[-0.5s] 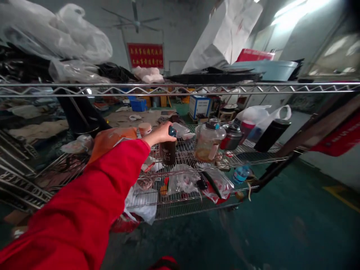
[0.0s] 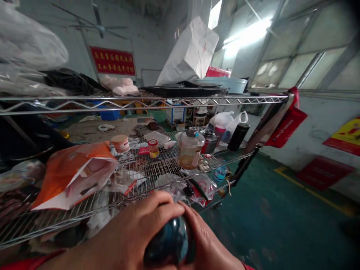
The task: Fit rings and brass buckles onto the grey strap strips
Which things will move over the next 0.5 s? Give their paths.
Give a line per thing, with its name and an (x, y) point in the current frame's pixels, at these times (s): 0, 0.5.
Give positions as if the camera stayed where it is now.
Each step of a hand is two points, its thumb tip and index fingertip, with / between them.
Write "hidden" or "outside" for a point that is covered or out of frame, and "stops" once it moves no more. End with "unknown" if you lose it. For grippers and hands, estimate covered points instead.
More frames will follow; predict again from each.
dark drink bottle with teal lid: (170, 241) (182, 244)
left hand: (173, 262)/(185, 211) (185, 257)/(182, 219)
right hand: (173, 261)/(177, 206) (188, 262)/(184, 229)

